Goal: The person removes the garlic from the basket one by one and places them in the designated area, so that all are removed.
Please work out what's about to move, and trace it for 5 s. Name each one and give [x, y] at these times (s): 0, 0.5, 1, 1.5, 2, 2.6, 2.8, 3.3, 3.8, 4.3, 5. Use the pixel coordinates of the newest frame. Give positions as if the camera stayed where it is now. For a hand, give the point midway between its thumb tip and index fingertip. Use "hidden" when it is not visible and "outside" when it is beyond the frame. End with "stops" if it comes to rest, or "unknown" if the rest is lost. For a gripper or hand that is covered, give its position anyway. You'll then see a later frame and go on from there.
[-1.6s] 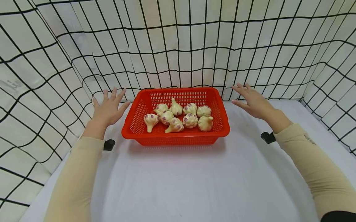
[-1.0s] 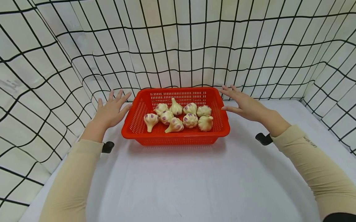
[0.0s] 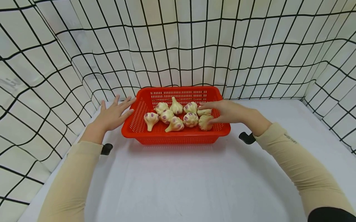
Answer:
pale garlic bulb: [206, 123] [206, 123] [205, 122] [205, 123] [205, 123] [204, 120] [204, 118] [207, 113] [213, 108] [221, 103] [238, 98]
right hand: [196, 117] [192, 121] [194, 123] [192, 125] [194, 126] [194, 122] [194, 121] [198, 114] [203, 110] [212, 104] [228, 99]

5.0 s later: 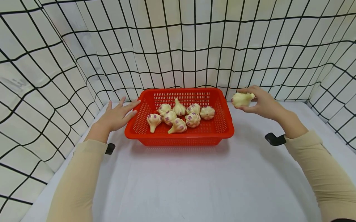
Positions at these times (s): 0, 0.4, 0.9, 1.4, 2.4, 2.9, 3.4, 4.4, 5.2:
pale garlic bulb: [241, 100] [249, 101] [256, 102] [262, 104] [274, 109] [275, 111] stops
right hand: [231, 101] [239, 101] [247, 101] [253, 102] [267, 105] [270, 106] [270, 108] [271, 109] [270, 103]

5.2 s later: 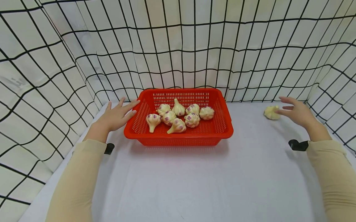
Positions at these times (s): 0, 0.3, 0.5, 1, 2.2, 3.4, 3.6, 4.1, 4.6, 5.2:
right hand: [269, 104] [264, 100] [261, 97] [248, 97] [210, 102] [195, 113] [195, 113] [194, 115] [194, 114] [197, 113]

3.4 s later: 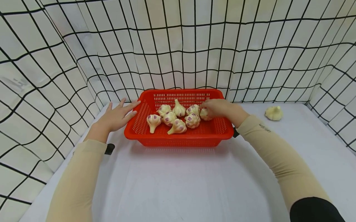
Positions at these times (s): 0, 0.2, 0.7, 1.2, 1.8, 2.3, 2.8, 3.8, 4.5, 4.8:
purple-streaked garlic bulb: [207, 114] [207, 114] [207, 115] [206, 115] [206, 112] [206, 110] [210, 109] [223, 106] [238, 102] [244, 102]
right hand: [195, 113] [195, 114] [195, 115] [194, 115] [197, 114] [199, 111] [202, 111] [216, 109] [231, 105] [238, 104]

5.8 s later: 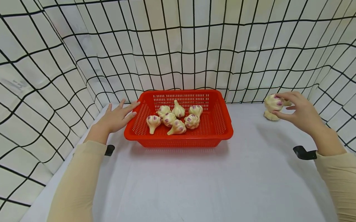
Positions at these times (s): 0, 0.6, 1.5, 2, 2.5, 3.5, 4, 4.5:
purple-streaked garlic bulb: [274, 104] [291, 107] [297, 110] [295, 112] [294, 113] [291, 114] stops
right hand: [268, 106] [284, 109] [288, 110] [285, 111] [283, 111] [279, 111] stops

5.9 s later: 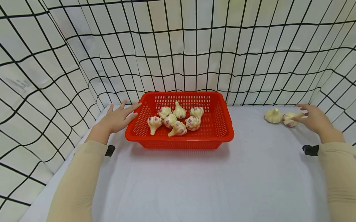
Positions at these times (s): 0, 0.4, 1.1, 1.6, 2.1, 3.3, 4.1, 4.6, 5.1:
right hand: [287, 111] [288, 107] [278, 102] [265, 100] [245, 96] [200, 94] [184, 107] [180, 117] [179, 120]

